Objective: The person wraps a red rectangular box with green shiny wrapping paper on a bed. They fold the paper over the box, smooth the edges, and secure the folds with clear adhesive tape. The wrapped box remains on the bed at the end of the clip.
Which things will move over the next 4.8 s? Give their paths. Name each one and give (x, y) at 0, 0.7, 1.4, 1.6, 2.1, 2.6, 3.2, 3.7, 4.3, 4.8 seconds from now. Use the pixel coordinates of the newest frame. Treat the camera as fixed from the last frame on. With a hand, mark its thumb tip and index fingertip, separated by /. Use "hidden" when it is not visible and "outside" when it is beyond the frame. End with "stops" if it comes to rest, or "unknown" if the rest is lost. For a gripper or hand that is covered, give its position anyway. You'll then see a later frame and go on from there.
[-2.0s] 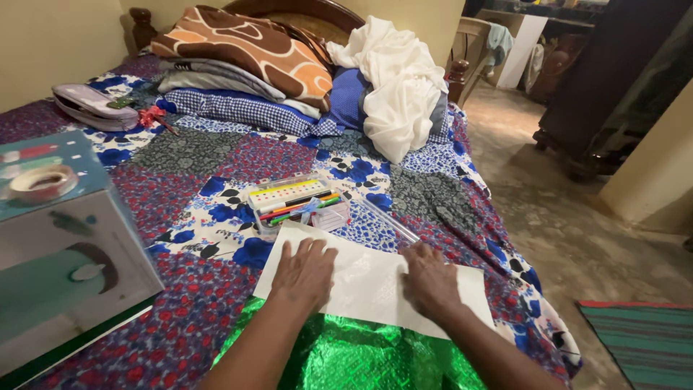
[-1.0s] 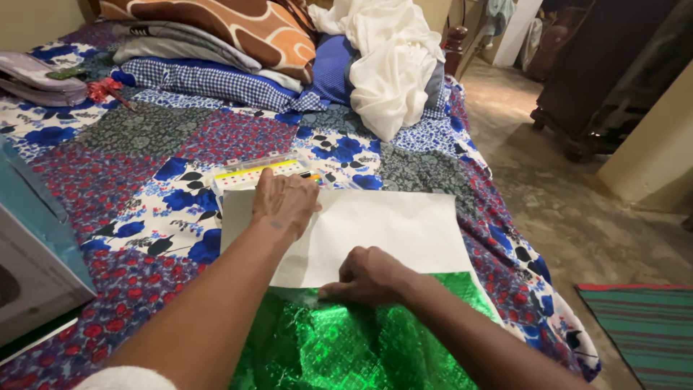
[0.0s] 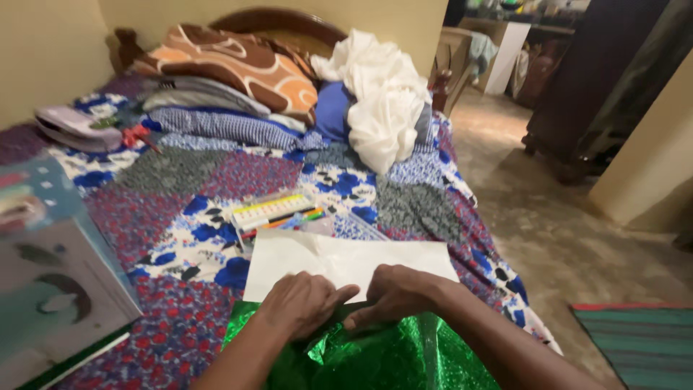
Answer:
red Faber-Castell oil pastel box: hidden (344, 374) (347, 356) (345, 362) (355, 361) (355, 361) (355, 361) (360, 345) (365, 375) outside
left hand: (351, 291)/(318, 310) (309, 387)/(283, 350) outside/(315, 331) outside/(326, 336) (287, 335)/(280, 294) (328, 242)/(323, 222) (312, 187)/(302, 179) (351, 344)/(340, 309) outside/(368, 363) outside
right hand: (350, 324)/(395, 320) outside/(405, 370) outside/(364, 333) outside/(370, 346) (419, 332)/(433, 300) (387, 246)/(380, 232) (398, 202)/(401, 203) (358, 383)/(359, 333) outside/(375, 375) outside

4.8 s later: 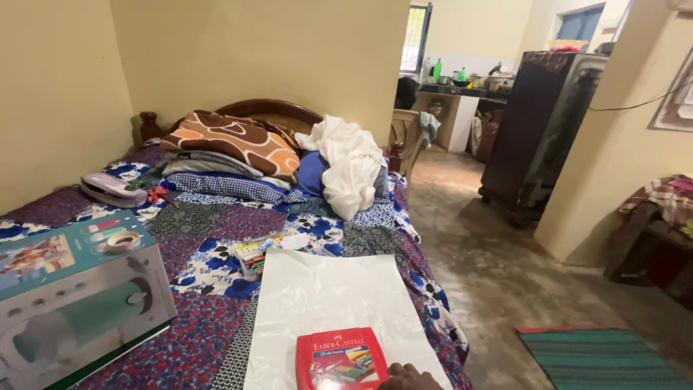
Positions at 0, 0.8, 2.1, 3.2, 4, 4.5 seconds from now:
green shiny wrapping paper with white back: (338, 325) (350, 326) (349, 333) (349, 341) (356, 335) (354, 335)
left hand: outside/(350, 375) (345, 326)/(333, 327) (344, 305)/(331, 302) (339, 329)/(322, 322) (297, 356)/(284, 359) outside
right hand: outside (392, 328)/(390, 325) (432, 329)/(433, 331) (425, 310)/(426, 287) (335, 352)/(338, 322) (336, 351)/(339, 321)

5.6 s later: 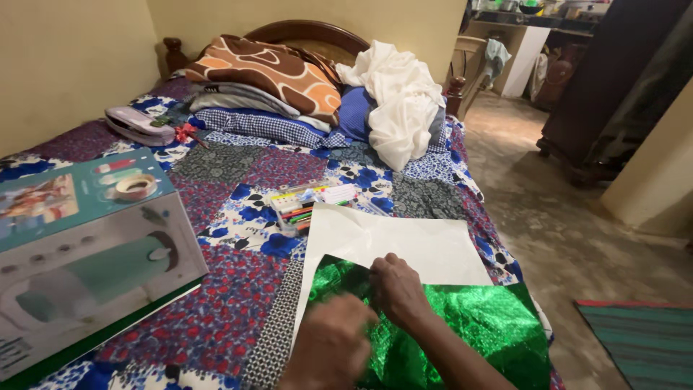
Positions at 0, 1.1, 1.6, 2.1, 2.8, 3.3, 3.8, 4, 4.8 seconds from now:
left hand: (357, 343)/(366, 322) (397, 352)/(372, 303) (351, 308)/(325, 275) (396, 323)/(379, 286) (406, 336)/(369, 283) (386, 326)/(353, 283) (336, 321)/(312, 274) (334, 325)/(307, 277) (308, 312)/(297, 319)
right hand: (373, 279)/(377, 277) (406, 329)/(409, 296) (396, 337)/(400, 300) (396, 333)/(399, 296) (397, 363)/(398, 311) (387, 340)/(402, 296) (353, 343)/(382, 298) (347, 340)/(377, 293) (372, 309)/(376, 281)

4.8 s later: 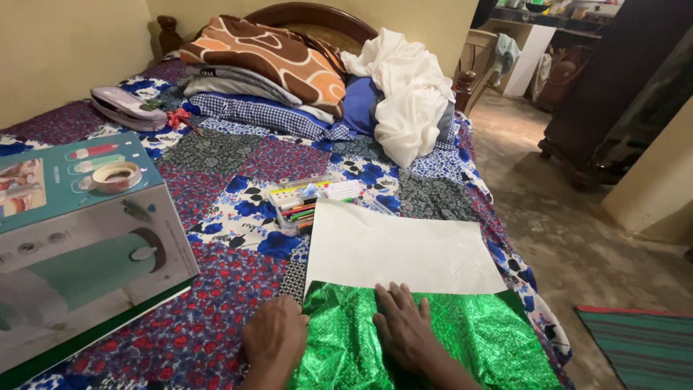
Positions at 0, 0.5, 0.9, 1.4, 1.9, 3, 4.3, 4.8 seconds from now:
green shiny wrapping paper with white back: (406, 298) (409, 297) (407, 298) (402, 295) (406, 300) (431, 307) (423, 299) (417, 296)
left hand: (306, 318)/(293, 324) (322, 308)/(320, 270) (361, 286)/(344, 272) (384, 287)/(341, 295) (393, 288)/(341, 306) (412, 301)/(378, 284) (438, 335)/(412, 293) (422, 336)/(404, 299)
right hand: (374, 316)/(379, 285) (352, 331)/(373, 288) (394, 294)/(398, 273) (400, 273)/(421, 297) (432, 284)/(442, 288) (483, 313)/(484, 310) (440, 354)/(438, 314) (432, 346)/(429, 319)

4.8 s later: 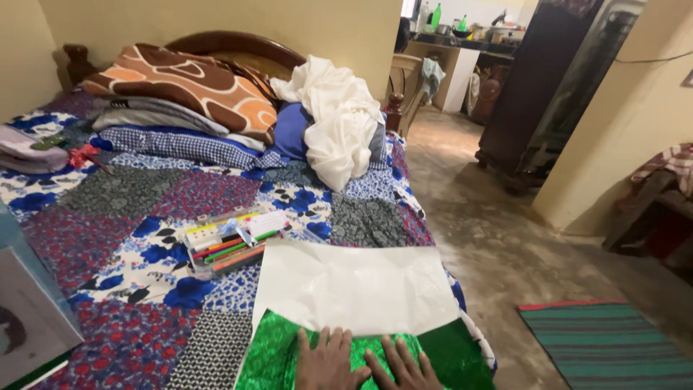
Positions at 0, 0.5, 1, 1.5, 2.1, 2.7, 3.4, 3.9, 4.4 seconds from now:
green shiny wrapping paper with white back: (357, 325) (342, 333) (345, 348) (343, 333) (347, 337) (362, 374) outside outside outside
left hand: (363, 369)/(345, 330) (340, 358)/(338, 335) (340, 377)/(326, 337) (335, 311)/(323, 259) (354, 273)/(344, 263) (367, 293)/(352, 282) outside outside outside
right hand: (377, 377)/(371, 349) (354, 386)/(353, 350) outside/(357, 354) (348, 380)/(352, 337) (372, 359)/(391, 314) (402, 350)/(405, 343) (449, 359)/(450, 344) (452, 332)/(456, 314) outside/(344, 364)

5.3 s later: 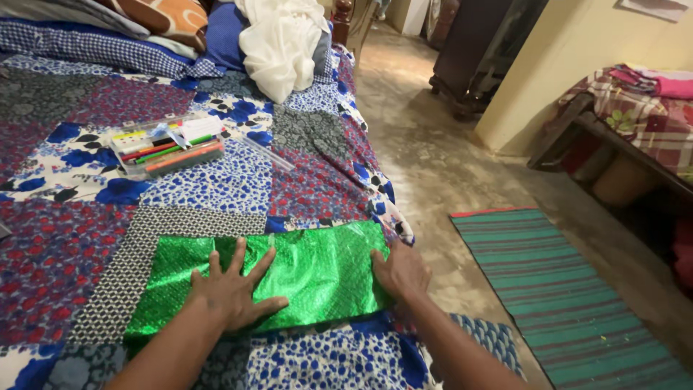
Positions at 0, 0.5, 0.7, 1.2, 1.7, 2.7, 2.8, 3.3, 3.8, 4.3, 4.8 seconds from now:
green shiny wrapping paper with white back: (269, 282) (271, 280) (271, 280) (272, 283) (268, 280) (272, 288) (272, 289) (276, 284) (276, 291) (280, 277) (285, 273)
left hand: (288, 302)/(272, 249) (286, 301)/(269, 250) (288, 303)/(271, 248) (288, 305)/(271, 258) (286, 307)/(301, 268) (313, 325)/(307, 272) (315, 325)/(308, 272) (306, 343)/(291, 278) (229, 321)/(202, 277) (270, 306)/(263, 242) (266, 240)/(255, 202)
right hand: (373, 253)/(392, 250) (378, 253)/(393, 248) (375, 255)/(394, 254) (398, 302)/(398, 269) (404, 299)/(393, 299) (394, 262)/(395, 248) (353, 288)/(357, 253) (301, 323)/(302, 270) (319, 334)/(340, 279) (301, 309)/(300, 287) (310, 242)/(318, 242)

